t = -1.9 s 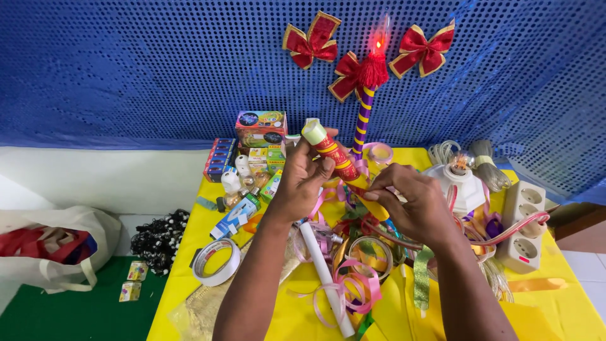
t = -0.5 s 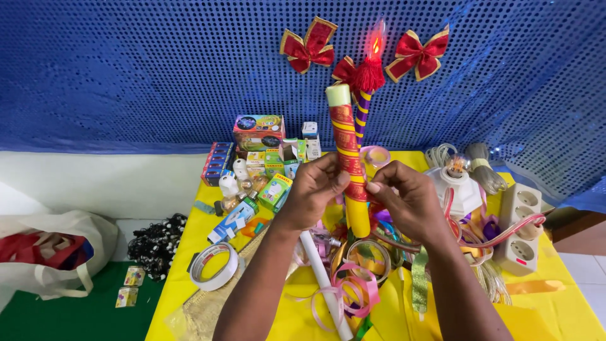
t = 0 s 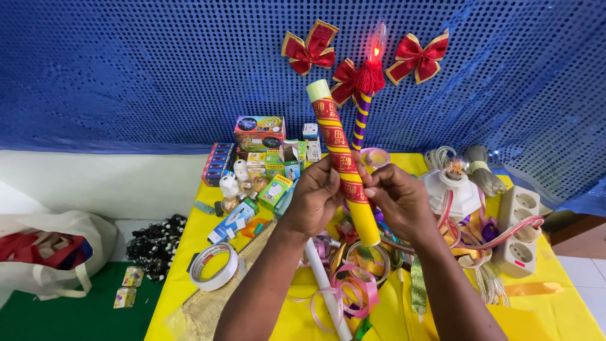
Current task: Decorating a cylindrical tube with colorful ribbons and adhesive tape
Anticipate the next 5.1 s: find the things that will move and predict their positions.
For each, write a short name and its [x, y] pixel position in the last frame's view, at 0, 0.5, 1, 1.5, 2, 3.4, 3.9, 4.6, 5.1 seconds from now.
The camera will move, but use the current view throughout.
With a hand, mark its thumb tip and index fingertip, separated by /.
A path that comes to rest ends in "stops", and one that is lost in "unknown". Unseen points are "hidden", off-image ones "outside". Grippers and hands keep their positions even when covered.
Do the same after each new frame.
yellow tube with pale green tip: [344, 163] [328, 147] [343, 159] [325, 156] [316, 151] [314, 154] [318, 152] [324, 156] [315, 149]
red ribbon with gold print: [354, 189] [351, 171] [369, 172] [357, 176] [364, 174] [382, 175] [404, 176] [393, 154] [361, 174]
left hand: [338, 173]/[360, 155] [337, 165]/[336, 141] [364, 178]/[358, 153] [346, 164]/[340, 148] [334, 157]/[328, 143] [337, 160]/[328, 143] [341, 163]/[333, 146] [349, 175]/[352, 157] [332, 164]/[336, 145]
right hand: [367, 190]/[368, 187] [390, 178]/[373, 167] [377, 186]/[383, 160] [363, 191]/[362, 174] [371, 187]/[367, 186] [393, 179]/[386, 184] [419, 169]/[411, 178] [410, 159]/[407, 148] [368, 181]/[363, 167]

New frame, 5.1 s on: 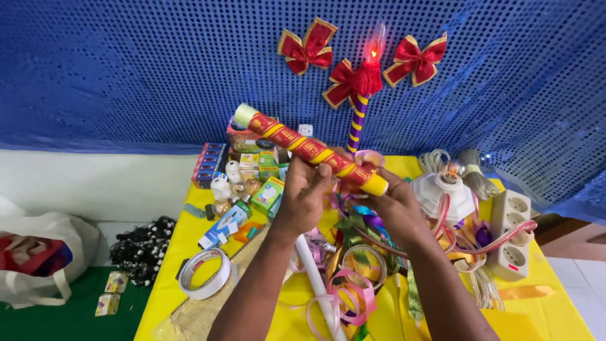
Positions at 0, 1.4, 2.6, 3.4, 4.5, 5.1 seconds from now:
red ribbon with gold print: [356, 176] [354, 174] [357, 185] [394, 160] [359, 188] [361, 187]
left hand: [330, 167]/[333, 147] [325, 159]/[318, 143] [330, 158]/[325, 143] [324, 157]/[318, 141] [325, 153]/[306, 136] [348, 165]/[327, 149]
right hand: [363, 184]/[358, 170] [375, 183]/[368, 163] [357, 183]/[353, 182] [431, 158]/[422, 160] [353, 184]/[357, 161] [376, 182]/[371, 160]

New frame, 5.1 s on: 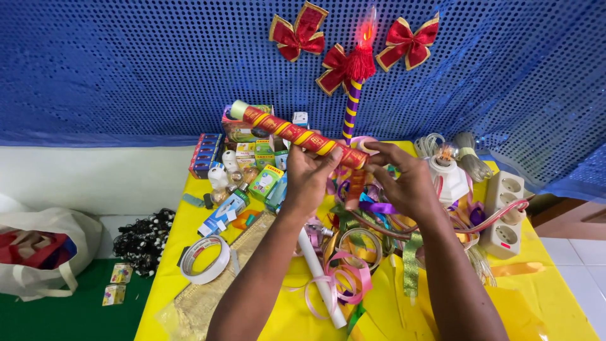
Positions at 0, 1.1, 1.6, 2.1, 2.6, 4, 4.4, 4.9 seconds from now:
yellow tube with pale green tip: [300, 136] [300, 135] [310, 137] [301, 141] [289, 140] [292, 136] [294, 137] [304, 135]
red ribbon with gold print: [356, 173] [367, 165] [385, 161] [362, 180] [343, 181] [342, 183] [344, 178] [358, 180]
left hand: [342, 151]/[321, 136] [338, 144]/[315, 132] [360, 168]/[343, 143] [342, 160]/[331, 140] [329, 147]/[316, 135] [330, 143]/[323, 138] [338, 149]/[324, 140] [343, 155]/[337, 137]
right hand: [371, 168]/[365, 146] [390, 170]/[377, 173] [416, 143]/[408, 154] [370, 164]/[362, 160] [341, 167]/[339, 169] [342, 177]/[341, 181] [353, 172]/[366, 140] [360, 164]/[363, 149]

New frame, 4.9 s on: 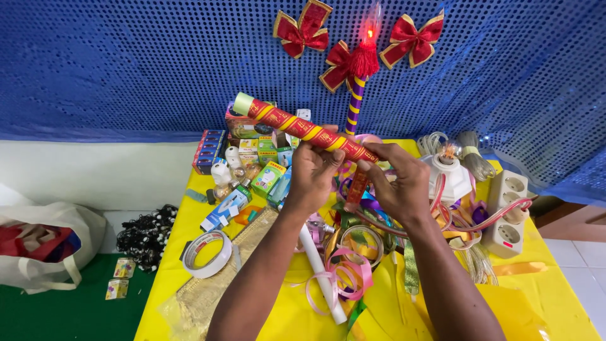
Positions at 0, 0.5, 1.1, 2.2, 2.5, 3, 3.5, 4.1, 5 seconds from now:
yellow tube with pale green tip: [307, 131] [300, 123] [298, 125] [296, 124] [298, 124] [301, 119] [314, 136] [311, 138] [307, 134]
red ribbon with gold print: [360, 176] [357, 185] [354, 186] [359, 163] [361, 162] [364, 160] [381, 161] [377, 168] [374, 160]
left hand: [345, 151]/[339, 134] [341, 160]/[332, 130] [333, 157]/[326, 128] [324, 146]/[320, 128] [326, 140]/[315, 127] [337, 142]/[323, 128] [342, 156]/[339, 137] [339, 158]/[341, 136] [329, 151]/[331, 131]
right hand: [362, 160]/[365, 145] [362, 160]/[354, 155] [357, 165]/[352, 154] [376, 158]/[364, 151] [384, 157]/[375, 159] [386, 154]/[382, 165] [404, 143]/[394, 149] [385, 156]/[377, 154] [385, 155]/[377, 154]

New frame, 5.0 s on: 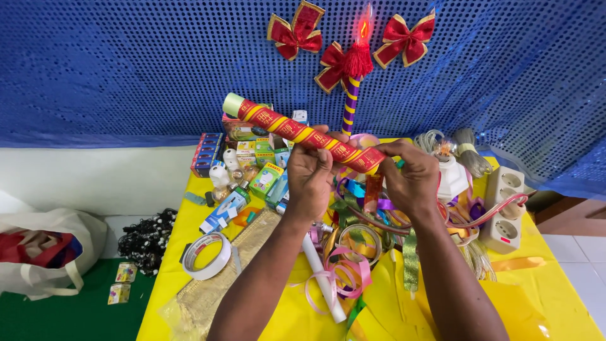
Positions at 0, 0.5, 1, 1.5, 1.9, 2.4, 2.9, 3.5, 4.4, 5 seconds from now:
yellow tube with pale green tip: [303, 134] [311, 138] [294, 139] [296, 138] [285, 138] [305, 138] stops
red ribbon with gold print: [371, 159] [374, 165] [355, 178] [353, 180] [351, 172] [365, 152] [365, 155] [366, 156] [369, 149] [369, 155]
left hand: [326, 151]/[327, 131] [335, 156]/[337, 136] [322, 148]/[318, 132] [322, 148]/[316, 133] [313, 142]/[308, 130] [327, 149]/[325, 135] [325, 145]/[323, 134] [328, 144]/[326, 133] [326, 142]/[321, 132] [331, 145]/[322, 136]
right hand: [382, 154]/[374, 153] [384, 153]/[376, 150] [355, 161]/[349, 165] [349, 162]/[347, 175] [348, 166]/[348, 185] [389, 144]/[364, 138] [357, 163]/[363, 139] [359, 165]/[364, 142] [367, 155]/[370, 136] [372, 154]/[371, 151]

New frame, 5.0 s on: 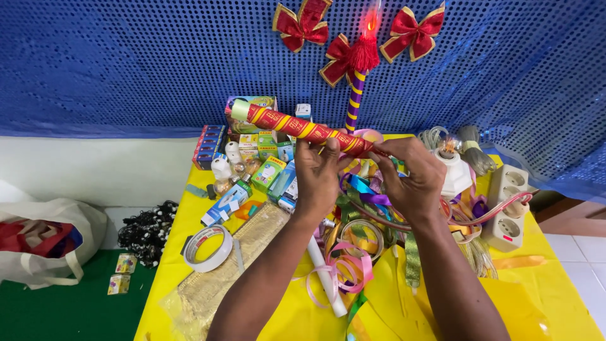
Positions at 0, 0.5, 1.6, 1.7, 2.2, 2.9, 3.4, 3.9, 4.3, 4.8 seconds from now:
yellow tube with pale green tip: [307, 130] [310, 130] [309, 125] [313, 126] [307, 125] [324, 132] [320, 132] [307, 129] stops
red ribbon with gold print: [373, 150] [370, 151] [386, 157] [387, 156] [381, 170] [400, 159] [374, 166] [363, 157] [354, 154] [359, 156]
left hand: [334, 140]/[325, 130] [342, 142]/[330, 131] [337, 141]/[332, 130] [339, 145]/[335, 131] [334, 141]/[326, 130] [347, 156]/[349, 138] [336, 147]/[339, 135] [326, 141]/[323, 126] [329, 136]/[321, 124] [353, 149]/[326, 125]
right hand: [375, 149]/[375, 146] [381, 145]/[383, 136] [387, 155]/[386, 148] [388, 153]/[388, 144] [372, 175]/[370, 166] [385, 161]/[393, 149] [377, 156]/[369, 162] [375, 150]/[375, 136] [352, 162]/[358, 145] [359, 160]/[364, 141]

